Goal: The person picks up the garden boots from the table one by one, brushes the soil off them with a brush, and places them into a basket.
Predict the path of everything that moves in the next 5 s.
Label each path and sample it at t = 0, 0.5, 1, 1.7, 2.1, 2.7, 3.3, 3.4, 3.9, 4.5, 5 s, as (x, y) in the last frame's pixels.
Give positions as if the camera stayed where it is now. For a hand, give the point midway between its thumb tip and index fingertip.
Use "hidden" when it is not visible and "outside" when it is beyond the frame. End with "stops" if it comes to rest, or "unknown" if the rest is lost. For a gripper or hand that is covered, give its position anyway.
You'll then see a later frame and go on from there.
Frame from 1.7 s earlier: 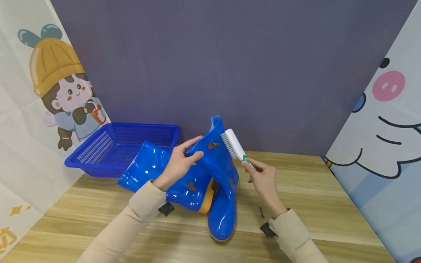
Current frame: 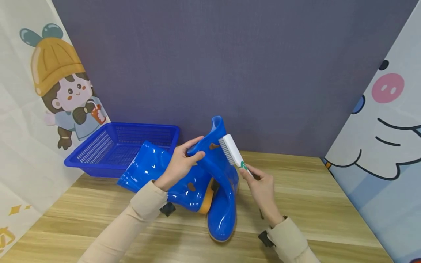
white scrubbing brush: (235, 154) (231, 161) (229, 161) (231, 154) (233, 147) (232, 139) (238, 130) (236, 133) (235, 146) (240, 157) (250, 157)
right hand: (243, 168) (240, 172) (239, 172) (241, 167) (241, 160) (239, 152) (244, 145) (243, 146) (242, 159) (250, 169) (263, 169)

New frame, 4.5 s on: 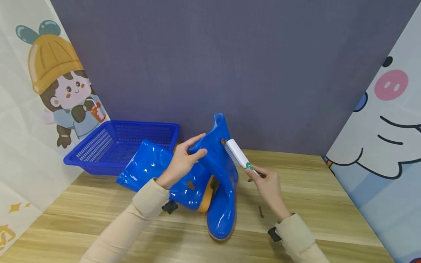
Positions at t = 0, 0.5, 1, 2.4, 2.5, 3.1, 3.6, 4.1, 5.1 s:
blue rubber boot: (222, 175) (222, 174) (222, 174) (223, 175) (224, 175) (228, 176) (229, 177) (232, 174) (222, 172)
white scrubbing brush: (239, 156) (250, 155) (248, 153) (257, 153) (261, 151) (263, 160) (269, 165) (270, 166) (247, 181)
left hand: (207, 142) (208, 142) (209, 142) (210, 141) (212, 140) (219, 148) (233, 151) (227, 149) (207, 152)
right hand: (249, 168) (263, 168) (259, 165) (268, 166) (271, 165) (275, 175) (281, 179) (282, 181) (259, 194)

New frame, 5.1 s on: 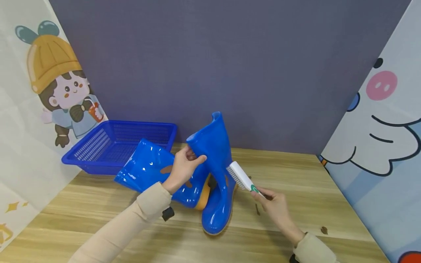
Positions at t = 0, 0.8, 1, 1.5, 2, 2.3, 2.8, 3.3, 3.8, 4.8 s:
white scrubbing brush: (243, 179) (238, 183) (238, 184) (243, 188) (246, 180) (242, 182) (244, 189) (249, 186) (244, 184) (247, 193)
right hand: (255, 192) (250, 195) (252, 196) (256, 199) (258, 193) (256, 194) (258, 201) (263, 197) (257, 197) (262, 203)

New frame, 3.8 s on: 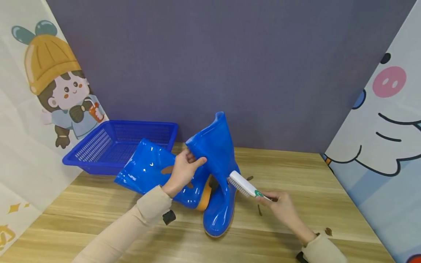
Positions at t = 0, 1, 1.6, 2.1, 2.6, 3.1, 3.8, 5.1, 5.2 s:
blue rubber boot: (220, 170) (219, 170) (219, 170) (219, 170) (221, 170) (222, 171) (235, 173) (226, 136) (219, 129)
white scrubbing brush: (245, 185) (249, 194) (242, 179) (243, 182) (250, 181) (247, 185) (269, 181) (289, 160) (285, 159)
left hand: (205, 152) (205, 152) (205, 152) (206, 152) (208, 152) (210, 151) (240, 147) (223, 92) (217, 87)
right hand: (260, 198) (264, 204) (256, 191) (257, 195) (264, 194) (261, 197) (284, 194) (299, 175) (297, 176)

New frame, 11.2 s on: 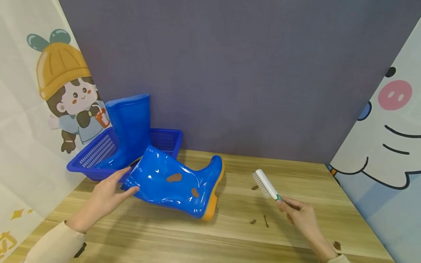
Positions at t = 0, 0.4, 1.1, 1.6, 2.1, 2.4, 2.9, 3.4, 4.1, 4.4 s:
blue rubber boot: (175, 186) (175, 186) (187, 180) (209, 178) (216, 180) (216, 177) (215, 160) (209, 161) stops
white scrubbing brush: (268, 186) (267, 188) (267, 187) (270, 186) (268, 187) (266, 186) (267, 184) (262, 185) (253, 184) (253, 181)
left hand: (135, 179) (137, 180) (156, 163) (196, 158) (211, 166) (207, 154) (209, 123) (194, 134) (189, 145) (187, 142)
right hand: (281, 201) (280, 203) (280, 202) (282, 201) (280, 202) (279, 201) (279, 198) (275, 199) (266, 198) (265, 195)

